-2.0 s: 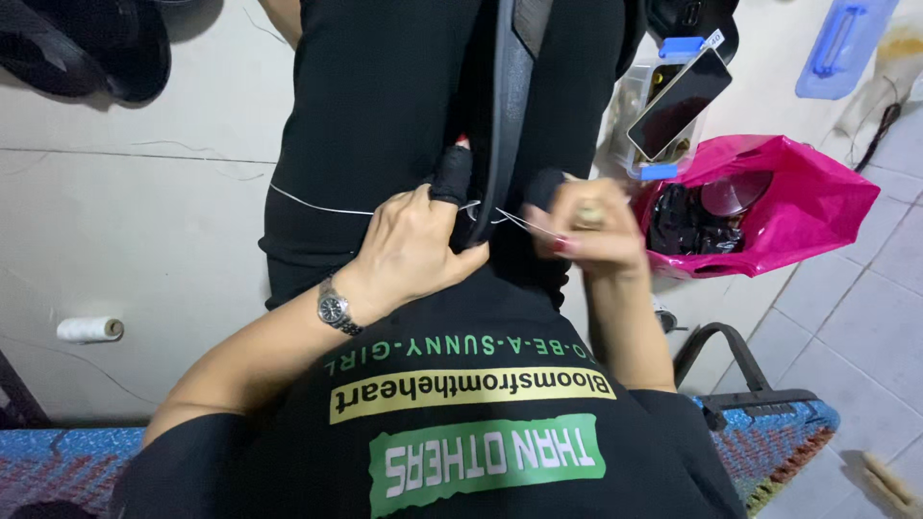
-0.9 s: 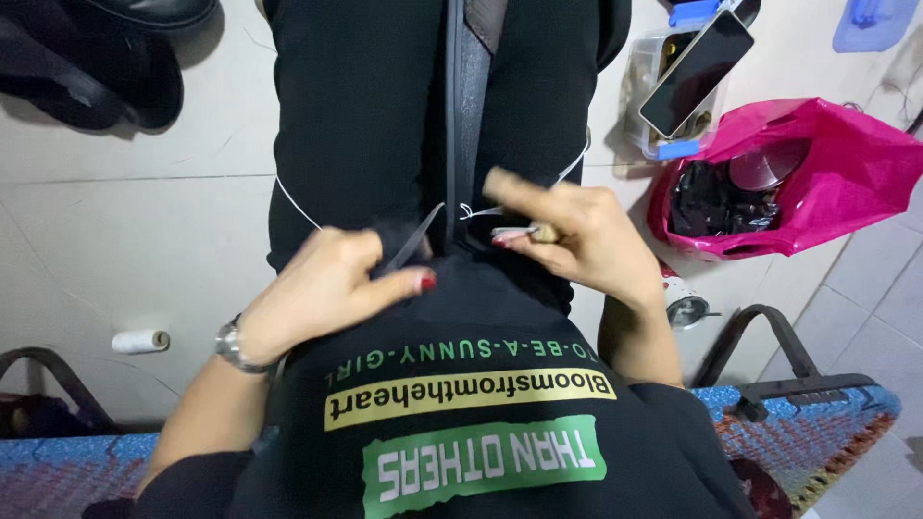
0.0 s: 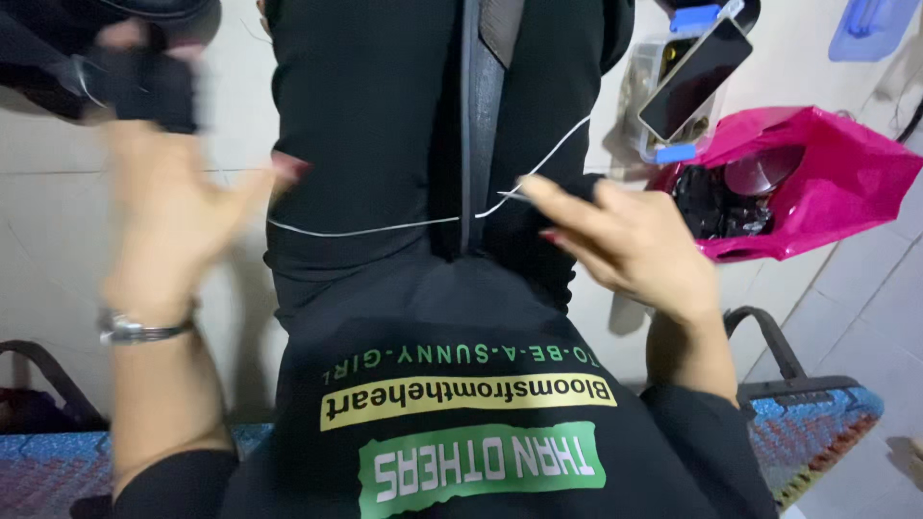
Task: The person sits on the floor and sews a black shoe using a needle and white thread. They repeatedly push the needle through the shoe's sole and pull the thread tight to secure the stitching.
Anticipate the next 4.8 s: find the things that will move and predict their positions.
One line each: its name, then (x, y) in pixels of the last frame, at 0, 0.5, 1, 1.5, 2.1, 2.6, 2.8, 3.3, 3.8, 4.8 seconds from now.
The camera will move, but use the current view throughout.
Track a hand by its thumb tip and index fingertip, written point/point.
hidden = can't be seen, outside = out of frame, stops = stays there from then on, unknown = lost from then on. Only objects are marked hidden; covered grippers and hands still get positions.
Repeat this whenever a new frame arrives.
black sandal with brown strap: (483, 112) (483, 113) (492, 101) (500, 107) (477, 96) (473, 101) (480, 108) (429, 100) (425, 105) (469, 107)
wooden-handled sewing awl: (537, 202) (520, 206) (516, 209) (503, 205) (523, 235) (564, 218) (586, 244) (628, 237) (521, 219) (565, 199)
white sewing thread: (464, 218) (464, 218) (464, 218) (458, 238) (467, 207) (477, 207) (479, 219) (453, 196) (434, 189) (437, 209)
left hand: (288, 175)/(211, 69) (469, 267)/(455, 106) (472, 265)/(464, 124) (407, 277)/(425, 258) (469, 248)/(426, 195) (475, 230)/(434, 205) (469, 239)/(448, 171) (313, 175)/(299, 147) (388, 246)/(384, 200) (191, 160)/(152, 151)
right hand: (563, 228)/(538, 183) (543, 222)/(498, 191) (534, 224)/(492, 199) (514, 218)/(512, 204) (565, 264)/(521, 222) (499, 242)/(507, 235) (549, 270)/(560, 269) (617, 181)/(623, 180) (497, 213)/(501, 168) (590, 211)/(565, 173)

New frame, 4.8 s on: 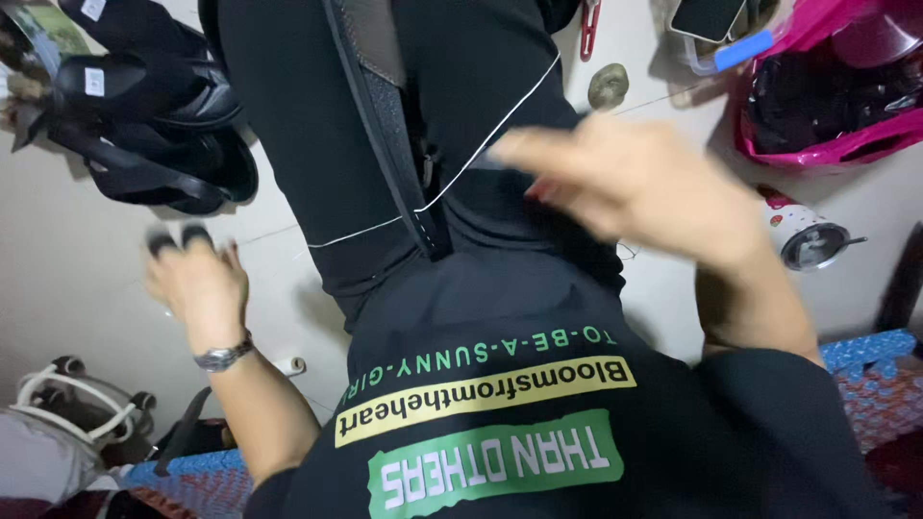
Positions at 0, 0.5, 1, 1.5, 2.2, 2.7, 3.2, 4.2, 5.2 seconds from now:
black sandal with brown strap: (387, 115) (390, 128) (409, 122) (416, 112) (427, 98) (427, 106) (413, 126) stops
wooden-handled sewing awl: (526, 167) (485, 193) (457, 200) (454, 195) (536, 198) (502, 219) (894, 73) hidden (447, 192)
white sewing thread: (421, 211) (421, 211) (421, 211) (419, 225) (454, 202) (456, 206) (413, 221) (446, 210) (412, 220)
left hand: (241, 234)/(215, 237) (442, 265)/(364, 123) (458, 253)/(382, 121) (406, 231)/(401, 206) (464, 226)/(415, 225) (462, 267)/(399, 165) (199, 211)/(160, 188) (251, 251)/(259, 281) (448, 257)/(381, 115)
right hand: (563, 170)/(513, 141) (488, 216)/(432, 191) (466, 220)/(433, 186) (467, 208)/(462, 193) (479, 233)/(480, 223) (496, 203)/(460, 173) (856, 10)/outside (613, 42)/outside (454, 210)/(424, 184)

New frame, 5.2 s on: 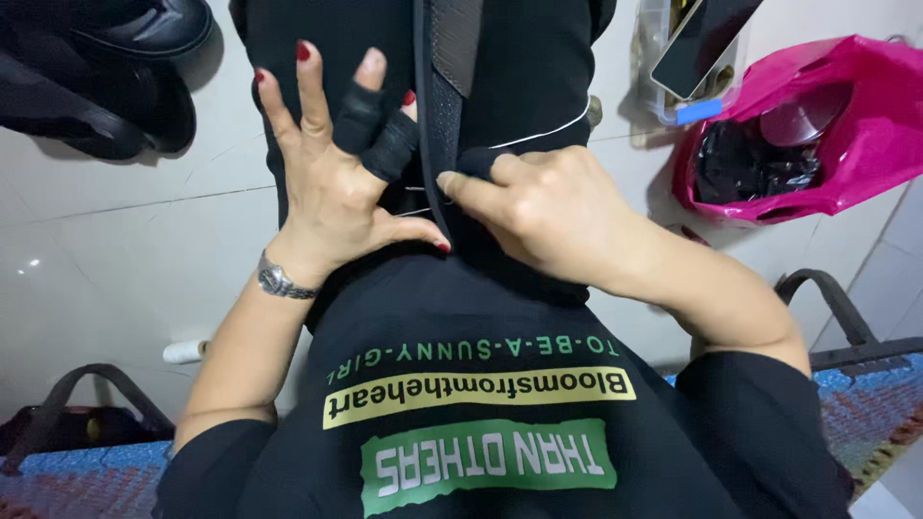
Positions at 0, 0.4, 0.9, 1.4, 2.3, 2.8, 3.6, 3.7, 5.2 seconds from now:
black sandal with brown strap: (441, 112) (451, 106) (462, 106) (450, 108) (423, 114) (404, 102) (391, 76) (384, 76) (451, 142)
wooden-handled sewing awl: (469, 187) (474, 194) (510, 225) (539, 202) (745, 171) (584, 164) (461, 94) (433, 93) (510, 223)
white sewing thread: (430, 209) (432, 220) (438, 216) (453, 209) (453, 202) (465, 206) (449, 176) (433, 175) (430, 237)
left hand: (460, 252)/(417, 95) (389, 250)/(403, 215) (470, 249)/(424, 201) (474, 256)/(409, 165) (216, 165)/(200, 141) (404, 230)/(368, 214) (440, 218)/(395, 165) (422, 213)/(393, 198) (459, 286)/(428, 143)
right hand: (473, 207)/(447, 175) (484, 209)/(487, 199) (548, 240)/(483, 209) (479, 226)/(508, 196) (736, 135)/(737, 106) (543, 169)/(543, 180) (472, 63)/outside (426, 60)/outside (518, 246)/(468, 213)

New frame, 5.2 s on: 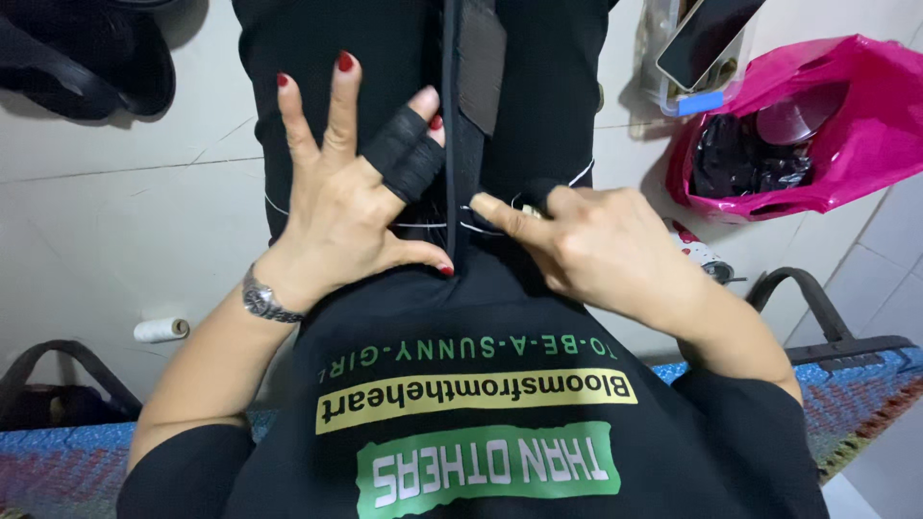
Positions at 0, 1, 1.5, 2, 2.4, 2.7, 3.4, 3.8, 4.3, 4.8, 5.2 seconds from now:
wooden-handled sewing awl: (522, 213) (491, 206) (480, 210) (596, 253) (573, 220) (553, 220) (750, 193) (575, 200) (559, 165) (531, 198) (526, 197)
white sewing thread: (440, 225) (439, 246) (440, 216) (473, 226) (477, 218) (486, 215) (450, 208) (467, 215) (462, 203) (456, 213) (456, 213)
left hand: (469, 278)/(443, 122) (465, 272)/(444, 239) (433, 235)/(433, 218) (444, 262)/(400, 183) (473, 263)/(439, 179) (470, 268)/(445, 176) (257, 168)/(211, 132) (387, 244)/(428, 208) (381, 297)/(344, 321) (428, 266)/(391, 98) (463, 263)/(442, 99)
right hand: (529, 238)/(479, 201) (494, 222)/(489, 204) (488, 224)/(471, 204) (567, 290)/(558, 228) (529, 252)/(540, 230) (549, 229)/(539, 229) (705, 164)/(723, 154) (522, 232)/(523, 228) (501, 155)/(512, 169) (527, 221)/(483, 185) (528, 221)/(478, 182)

